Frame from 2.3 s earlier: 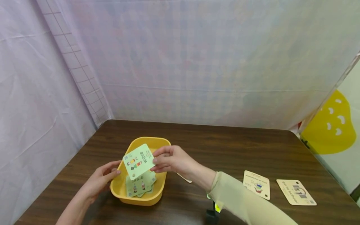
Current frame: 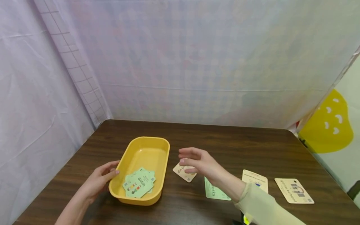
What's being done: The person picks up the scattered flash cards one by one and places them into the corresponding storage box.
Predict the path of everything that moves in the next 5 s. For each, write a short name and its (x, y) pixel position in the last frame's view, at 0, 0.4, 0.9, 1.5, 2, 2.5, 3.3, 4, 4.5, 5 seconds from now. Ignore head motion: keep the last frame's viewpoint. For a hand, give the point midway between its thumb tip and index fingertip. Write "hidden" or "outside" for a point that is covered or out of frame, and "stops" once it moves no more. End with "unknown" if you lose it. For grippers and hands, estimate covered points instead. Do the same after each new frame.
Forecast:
right hand: (185, 155) (193, 157) (206, 160) (234, 169) (253, 171) (279, 182) (285, 184) (289, 186) (292, 187) unknown

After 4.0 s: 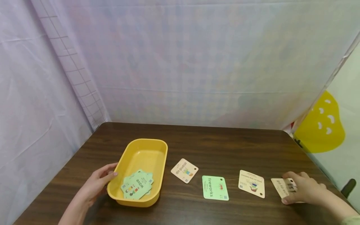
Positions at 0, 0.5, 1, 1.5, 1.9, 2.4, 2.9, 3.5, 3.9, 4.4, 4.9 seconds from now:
beige "go to school" flash card: (289, 190) (291, 191) (290, 191) (290, 190) (288, 188) (288, 186) (292, 187) (293, 186) (289, 185) (288, 184) (287, 181)

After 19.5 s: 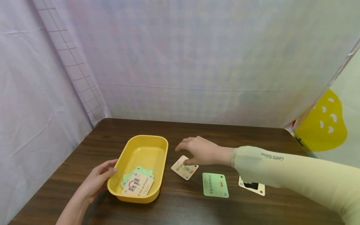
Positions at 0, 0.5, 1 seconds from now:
right hand: (185, 156) (192, 158) (200, 158)

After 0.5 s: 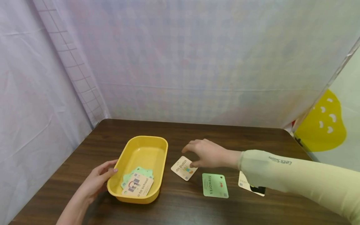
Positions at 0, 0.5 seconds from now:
right hand: (191, 158) (200, 159)

